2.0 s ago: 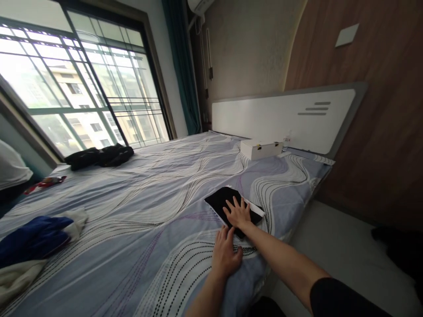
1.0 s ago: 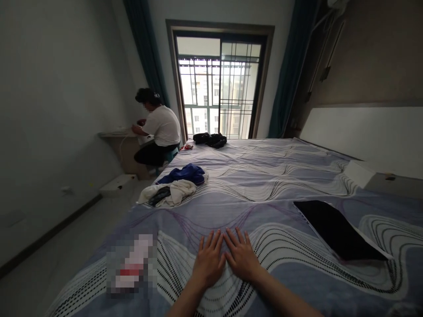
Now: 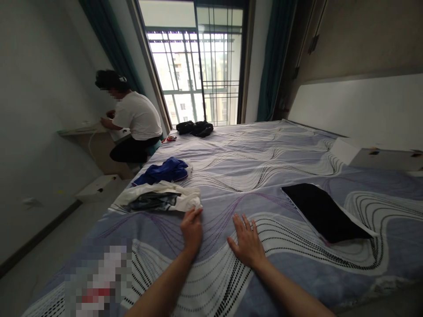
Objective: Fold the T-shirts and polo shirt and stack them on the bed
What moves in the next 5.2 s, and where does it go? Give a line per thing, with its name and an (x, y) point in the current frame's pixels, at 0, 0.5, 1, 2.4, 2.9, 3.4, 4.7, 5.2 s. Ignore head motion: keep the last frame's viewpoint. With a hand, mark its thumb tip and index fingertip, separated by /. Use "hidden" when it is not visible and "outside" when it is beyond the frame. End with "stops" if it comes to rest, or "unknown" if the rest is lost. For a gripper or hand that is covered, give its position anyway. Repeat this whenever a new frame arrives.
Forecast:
white T-shirt with dark print: (159, 200) (190, 218) (230, 226) hidden hidden outside (233, 261) (225, 255)
left hand: (197, 214)/(201, 210) (191, 241)/(194, 229) (184, 237)/(185, 224) unknown
right hand: (230, 238)/(233, 217) (239, 237)/(231, 233) (307, 287)/(297, 271) unknown

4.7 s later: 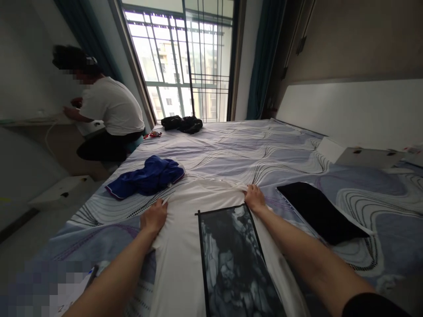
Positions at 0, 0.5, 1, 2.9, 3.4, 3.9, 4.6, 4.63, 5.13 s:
white T-shirt with dark print: (225, 264) (226, 285) outside (228, 270) (227, 267) (225, 250) (219, 240) (219, 240) (222, 249)
left hand: (167, 202)/(163, 203) (163, 311)/(145, 288) outside (149, 222)/(141, 226) unknown
right hand: (247, 189)/(248, 185) (276, 281)/(275, 255) outside (271, 215)/(281, 206) (276, 206)/(274, 200) (239, 192)/(242, 190) (229, 172)/(232, 173) (229, 173)/(232, 174) (261, 187)/(261, 185)

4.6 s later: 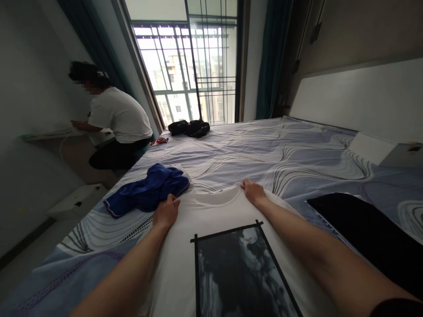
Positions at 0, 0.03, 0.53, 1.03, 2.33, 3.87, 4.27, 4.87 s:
white T-shirt with dark print: (235, 273) (234, 273) (239, 290) (241, 308) outside hidden outside outside
left hand: (178, 198)/(176, 198) (179, 198)/(176, 198) (152, 233)/(146, 228) (112, 259)/(109, 263) outside unknown
right hand: (243, 180)/(246, 181) (243, 181)/(246, 182) (285, 200)/(285, 195) (310, 202)/(309, 202) outside unknown

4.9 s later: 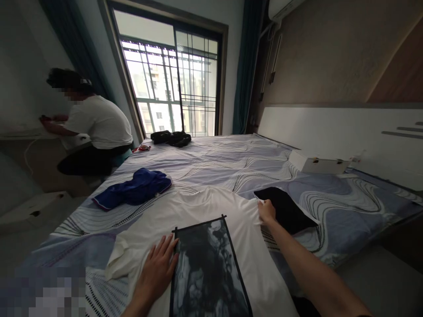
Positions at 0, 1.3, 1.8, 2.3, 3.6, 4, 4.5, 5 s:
white T-shirt with dark print: (206, 269) (207, 279) (207, 294) (208, 288) (210, 296) (210, 298) (211, 300) (209, 291)
left hand: (175, 254)/(178, 239) (176, 254)/(178, 239) (139, 244)/(124, 240) (112, 239)/(102, 243) (157, 266)/(165, 247) (177, 249)/(177, 232) stops
right hand: (258, 203)/(261, 203) (227, 223)/(229, 211) (227, 222)/(228, 211) unknown

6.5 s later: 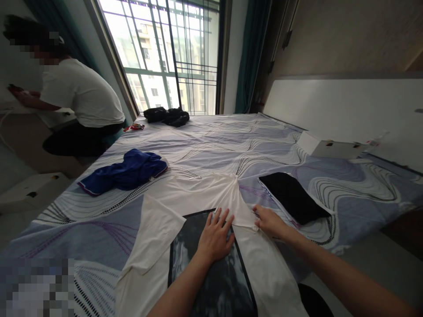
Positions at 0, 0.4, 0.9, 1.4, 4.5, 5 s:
white T-shirt with dark print: (208, 264) (204, 251) (203, 241) (206, 253) hidden hidden
left hand: (233, 235)/(235, 217) (210, 209)/(211, 210) (158, 185)/(155, 186) (150, 188)/(148, 189) unknown
right hand: (258, 219)/(252, 210) (207, 199)/(205, 188) (218, 173)/(220, 174) (229, 175)/(233, 172) unknown

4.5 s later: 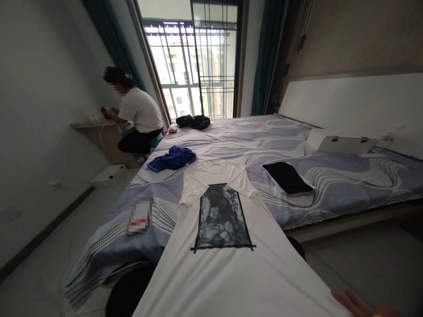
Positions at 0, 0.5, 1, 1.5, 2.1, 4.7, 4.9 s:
white T-shirt with dark print: hidden hidden (211, 211) (213, 190) (217, 199) (214, 209) (214, 203)

